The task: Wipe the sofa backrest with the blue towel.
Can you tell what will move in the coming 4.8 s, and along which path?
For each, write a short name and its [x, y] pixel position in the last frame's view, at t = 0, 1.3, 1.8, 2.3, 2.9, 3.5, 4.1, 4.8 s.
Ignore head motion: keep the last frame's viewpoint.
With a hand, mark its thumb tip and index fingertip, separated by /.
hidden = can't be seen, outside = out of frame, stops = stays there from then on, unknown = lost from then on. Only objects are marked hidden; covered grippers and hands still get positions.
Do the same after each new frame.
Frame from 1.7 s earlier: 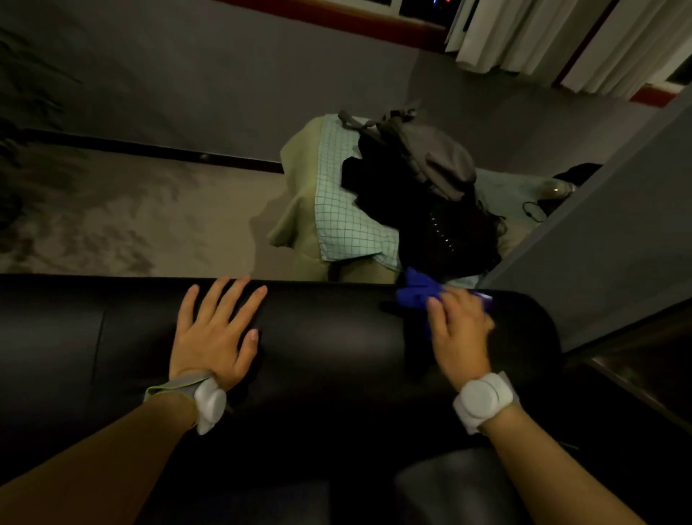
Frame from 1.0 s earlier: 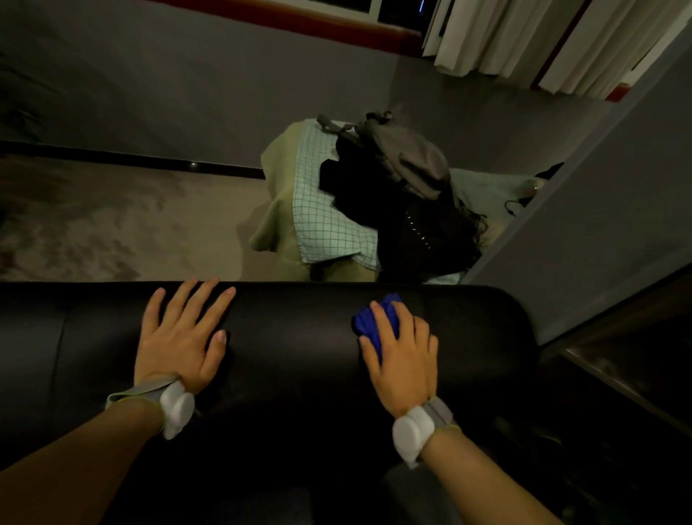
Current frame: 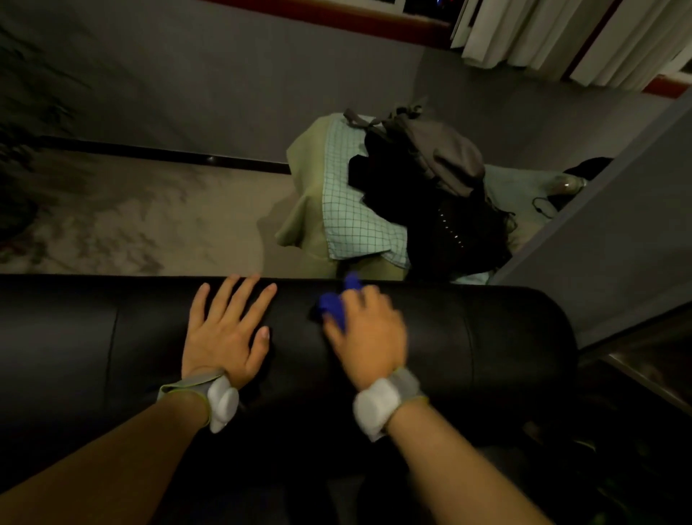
blue towel: [339, 303] [465, 303] [385, 322] [456, 326] [527, 291] [554, 297] [569, 333] [555, 415]
left hand: [264, 325]/[267, 283] [263, 324]/[267, 282] [264, 323]/[268, 284] [381, 302]/[380, 268] [400, 303]/[391, 277] [398, 302]/[390, 275] [397, 300]/[390, 273] [390, 299]/[388, 274]
right hand: [328, 322]/[347, 307] [457, 315]/[474, 280] [382, 345]/[389, 300] [449, 351]/[458, 306] [517, 303]/[526, 283] [542, 305]/[550, 288] [555, 339]/[570, 318] [558, 400]/[567, 400]

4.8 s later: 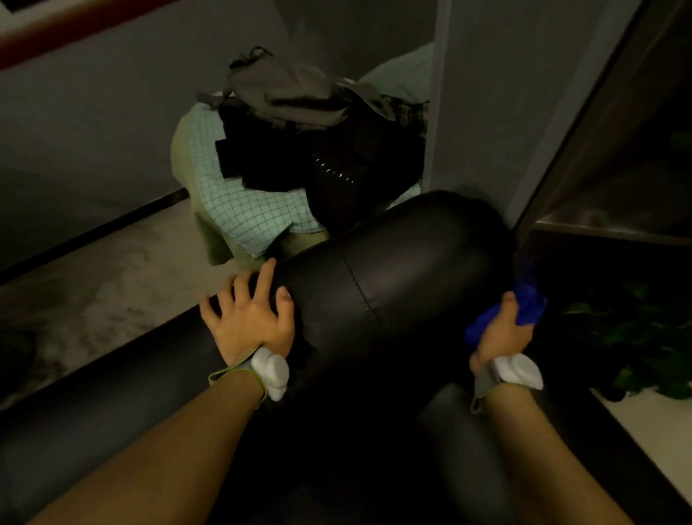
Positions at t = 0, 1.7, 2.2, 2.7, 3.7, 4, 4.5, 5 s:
blue towel: [512, 311] [412, 388] [434, 336] [344, 361] [378, 341] [380, 390] [432, 359] [384, 410]
left hand: [277, 289]/[267, 263] [279, 287]/[269, 263] [281, 287]/[269, 262] [281, 288]/[269, 263] [281, 286]/[268, 261] [321, 326]/[298, 259] [328, 388]/[347, 326] [329, 387]/[349, 321]
right hand: [509, 295]/[520, 288] [402, 374]/[430, 369] [415, 336]/[448, 316] [340, 385]/[341, 338] [368, 357]/[374, 328] [365, 388]/[387, 380] [418, 356]/[443, 339] [367, 407]/[391, 392]

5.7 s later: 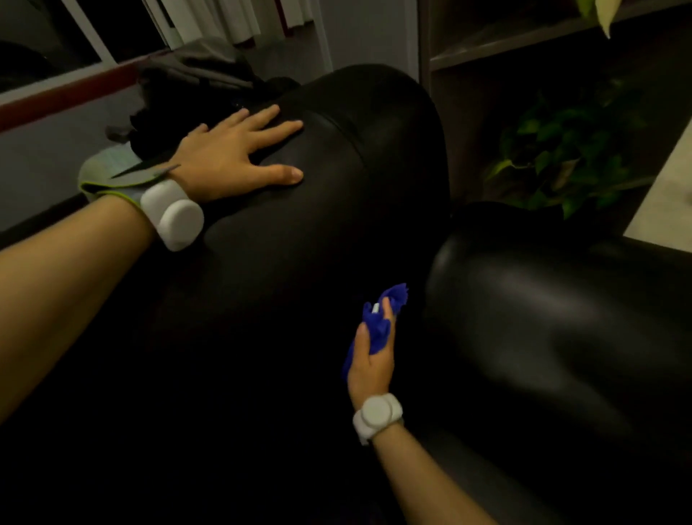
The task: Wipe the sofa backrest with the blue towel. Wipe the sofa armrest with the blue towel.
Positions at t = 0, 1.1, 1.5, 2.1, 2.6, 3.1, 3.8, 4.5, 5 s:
blue towel: [378, 322] [389, 380] [379, 408] [307, 451] [667, 274] outside outside outside outside
left hand: [299, 173]/[298, 122] [352, 380]/[381, 355] [369, 357]/[394, 317] [374, 288]/[395, 256] [478, 279]/[498, 242] [566, 255]/[562, 228] [559, 258]/[554, 237] [566, 253]/[562, 229] [563, 255]/[557, 230]
right hand: [364, 323]/[386, 299] [381, 376]/[396, 362] [366, 418]/[386, 392] [276, 475]/[309, 422] [634, 288]/outside outside outside outside outside

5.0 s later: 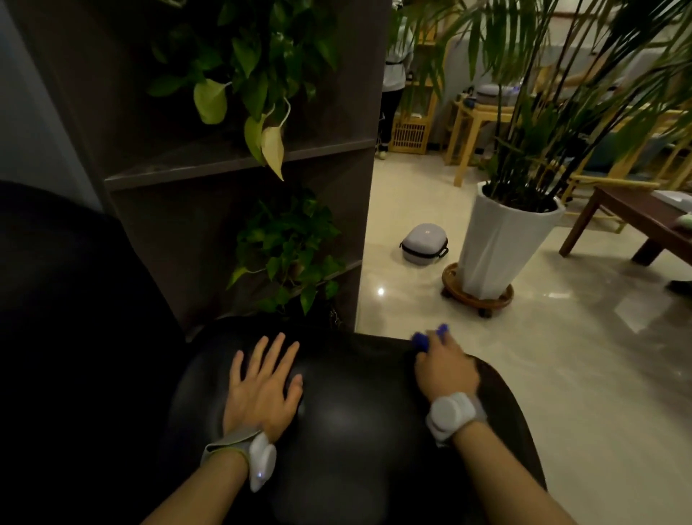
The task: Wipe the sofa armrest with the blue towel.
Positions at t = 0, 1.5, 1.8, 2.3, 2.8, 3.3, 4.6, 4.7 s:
blue towel: [429, 340] [314, 341] [302, 361] [504, 391] [499, 399] [339, 417] [465, 385] [438, 375]
left hand: [297, 376]/[292, 343] [219, 385]/[217, 363] [223, 386]/[220, 366] [288, 383]/[284, 351] [304, 396]/[295, 359] [302, 398]/[292, 364] [304, 399]/[292, 361] [302, 412]/[293, 363]
right hand: [420, 351]/[428, 331] [303, 364]/[310, 332] [305, 391]/[304, 349] [486, 412]/[499, 382] [497, 430]/[501, 387] [347, 423]/[334, 388] [455, 389]/[479, 376] [416, 384]/[437, 364]

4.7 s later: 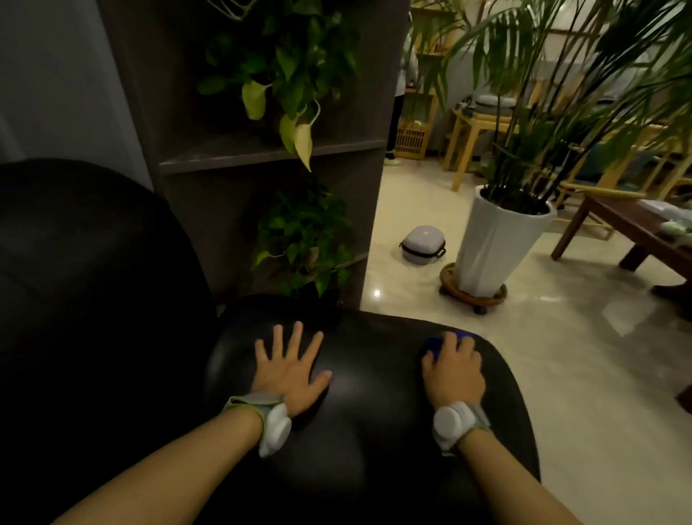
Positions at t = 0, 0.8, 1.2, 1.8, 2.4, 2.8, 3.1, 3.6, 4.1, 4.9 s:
blue towel: [446, 343] [236, 326] [265, 312] [237, 335] [245, 328] [295, 339] [223, 391] [320, 360] [454, 378] [482, 404]
left hand: [328, 371]/[318, 332] [170, 300]/[201, 292] [184, 335]/[211, 287] [186, 339]/[211, 285] [185, 340]/[210, 285] [184, 341]/[210, 285] [184, 342]/[208, 287] [183, 343]/[209, 290] [293, 372]/[307, 333] [375, 384]/[376, 348]
right hand: [426, 350]/[444, 334] [219, 378]/[221, 352] [250, 338]/[255, 318] [232, 378]/[228, 354] [239, 363]/[238, 338] [293, 360]/[292, 337] [229, 442]/[213, 416] [309, 391]/[311, 364] [442, 393]/[454, 370] [470, 447]/[470, 410]

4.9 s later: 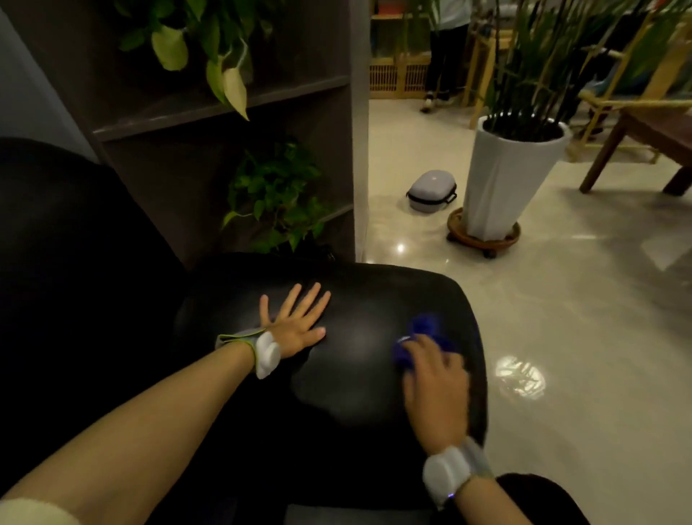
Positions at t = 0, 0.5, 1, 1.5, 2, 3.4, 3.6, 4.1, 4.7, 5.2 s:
blue towel: [423, 340] [464, 343] [481, 388] [431, 387] [450, 491] [216, 373] [173, 373] [321, 396] [233, 415] [182, 414]
left hand: [325, 328]/[327, 294] [323, 329]/[325, 296] [326, 325]/[327, 291] [326, 326]/[326, 294] [325, 324]/[327, 294] [234, 362]/[278, 300] [235, 359]/[277, 299] [236, 358]/[273, 297] [242, 356]/[280, 297] [236, 360]/[274, 298]
right hand: [409, 380]/[409, 346] [450, 354]/[459, 336] [473, 395]/[486, 375] [419, 409]/[422, 378] [438, 486]/[462, 490] [199, 415]/[198, 381] [150, 418]/[151, 396] [305, 421]/[306, 385] [227, 449]/[219, 413] [160, 462]/[162, 427]

